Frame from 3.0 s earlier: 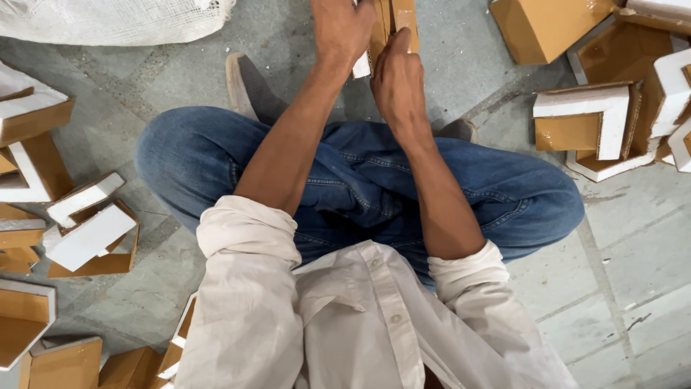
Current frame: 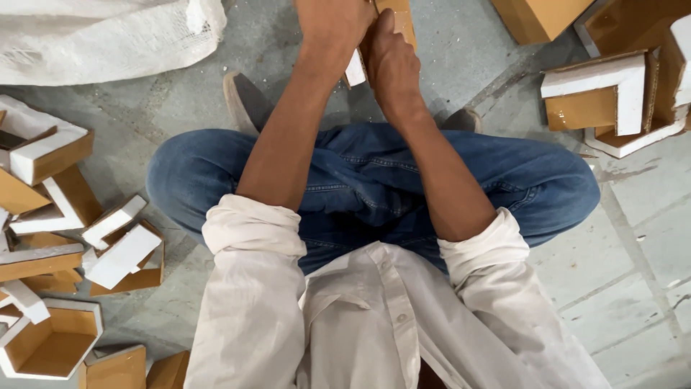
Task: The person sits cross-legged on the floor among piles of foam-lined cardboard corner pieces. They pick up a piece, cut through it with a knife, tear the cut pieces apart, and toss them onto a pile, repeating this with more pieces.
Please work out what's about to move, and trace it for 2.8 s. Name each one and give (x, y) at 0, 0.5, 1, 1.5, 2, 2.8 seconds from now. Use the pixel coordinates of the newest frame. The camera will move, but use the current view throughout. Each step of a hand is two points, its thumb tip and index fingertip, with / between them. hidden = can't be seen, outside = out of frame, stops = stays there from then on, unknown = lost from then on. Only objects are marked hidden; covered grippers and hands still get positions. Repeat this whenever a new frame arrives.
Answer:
knife with worn handle: hidden (391, 31) (421, 45) (398, 6) (442, 20) (527, 49)
foam-lined cardboard corner piece: hidden hidden (349, 3) (326, 43) (345, 41) (437, 35)
foam-lined cardboard offcut: hidden hidden (433, 55) (422, 77) outside hidden
right hand: (364, 32)/(386, 21) (390, 78)/(400, 53) (423, 98)/(434, 93) (430, 67)/(432, 29) (387, 20)/(402, 13) (466, 83)/(496, 40)

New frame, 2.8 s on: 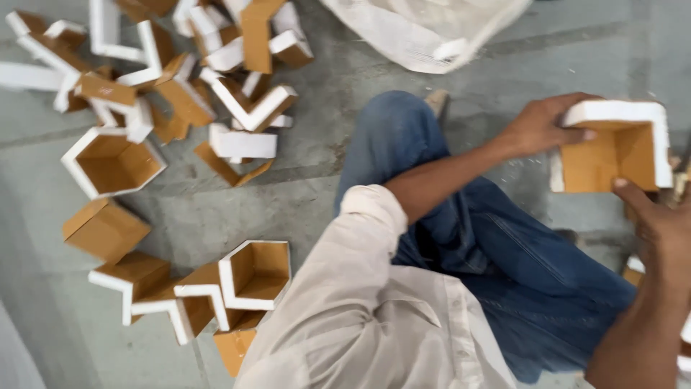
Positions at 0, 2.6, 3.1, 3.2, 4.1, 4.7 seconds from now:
knife with worn handle: (680, 182) hidden (606, 140) (574, 126) (557, 118) (560, 109)
foam-lined cardboard corner piece: hidden (558, 95) (556, 122) (547, 119) (547, 112) (550, 107)
left hand: (590, 135)/(595, 97) (575, 52)/(619, 27) (544, 123)/(550, 56) (536, 117)/(546, 62) (531, 108)/(551, 70) (536, 97)/(553, 65)

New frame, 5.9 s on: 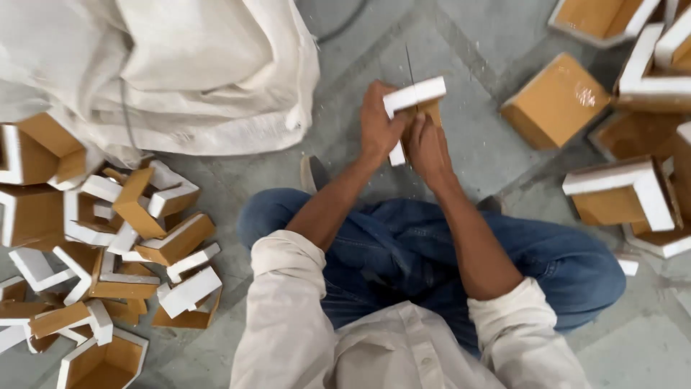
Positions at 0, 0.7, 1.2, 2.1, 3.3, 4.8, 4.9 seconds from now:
knife with worn handle: (413, 92) (422, 135) (417, 136) (396, 112) (424, 167) (437, 127) (437, 128)
foam-lined cardboard corner piece: (412, 115) (417, 125) (412, 129) (409, 132) (411, 111) (419, 97) (418, 98)
left hand: (405, 114)/(395, 98) (398, 117)/(404, 93) (396, 119)/(399, 99) (388, 125)/(394, 105) (384, 90)/(391, 72) (406, 128)/(411, 122) (406, 124)/(411, 122)
right hand: (421, 120)/(416, 130) (427, 149)/(426, 161) (417, 169)/(424, 159) (399, 142)/(406, 134) (428, 191)/(433, 190) (436, 161)/(445, 162) (437, 162)/(445, 163)

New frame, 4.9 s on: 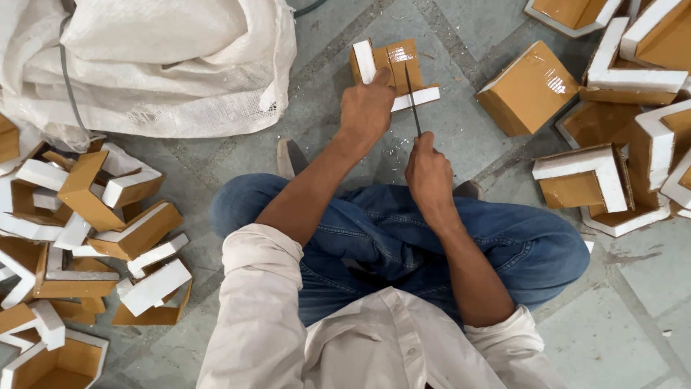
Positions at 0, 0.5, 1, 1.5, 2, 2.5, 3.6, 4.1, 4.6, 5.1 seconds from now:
knife with worn handle: (413, 108) (412, 106) (410, 91) (410, 104) (406, 103) (405, 123) (401, 120) (416, 138) (413, 170) (413, 170)
foam-lined cardboard corner piece: (393, 76) (395, 72) (395, 70) (393, 67) (393, 75) (393, 77) (392, 82) (393, 66) (400, 77) (447, 103)
left hand: (381, 104)/(386, 102) (382, 102)/(384, 99) (383, 95)/(386, 94) (378, 105)/(384, 97) (376, 111)/(384, 102) (379, 105)/(382, 95) (384, 111)/(393, 99) (382, 106)/(386, 94) (379, 113)/(390, 92) (406, 141)/(421, 126)
right hand: (414, 144)/(422, 145) (414, 140)/(423, 145) (407, 126)/(416, 122) (403, 134)/(411, 135) (400, 131)/(406, 127) (397, 145)/(404, 143) (393, 142)/(401, 137) (419, 162)/(427, 165) (451, 133)/(465, 119) (464, 111)/(462, 102)

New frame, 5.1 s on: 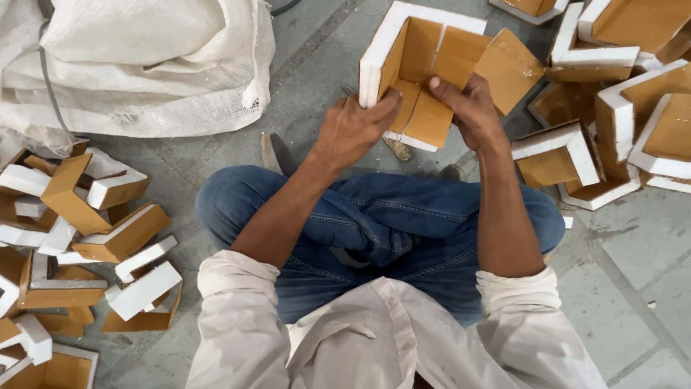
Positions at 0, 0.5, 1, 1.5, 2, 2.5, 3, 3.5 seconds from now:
foam-lined cardboard corner piece: (416, 73) (380, 61) (374, 82) (373, 68) (399, 85) hidden hidden hidden
foam-lined cardboard offcut: hidden (492, 86) (565, 143) (250, 58) (41, 219) stops
left hand: (378, 114)/(392, 98) (376, 112)/(394, 92) (373, 123)/(362, 86) (359, 85)/(370, 59) (388, 126)/(395, 77) (388, 121)/(388, 53) (372, 121)/(378, 78) (382, 119)/(390, 78)
right hand: (433, 81)/(431, 73) (482, 88)/(457, 83) (526, 118)/(527, 147) (240, 103)/(240, 79) (410, 136)/(418, 96) unknown

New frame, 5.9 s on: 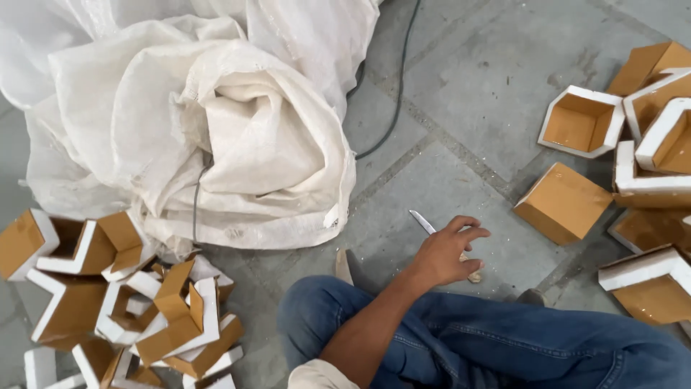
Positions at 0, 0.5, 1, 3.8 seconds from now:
knife with worn handle: (441, 242) (441, 242) (441, 242) (522, 243)
left hand: (481, 265)/(488, 233) (475, 280)/(486, 251) (423, 260)/(427, 233) (412, 224)/(421, 220)

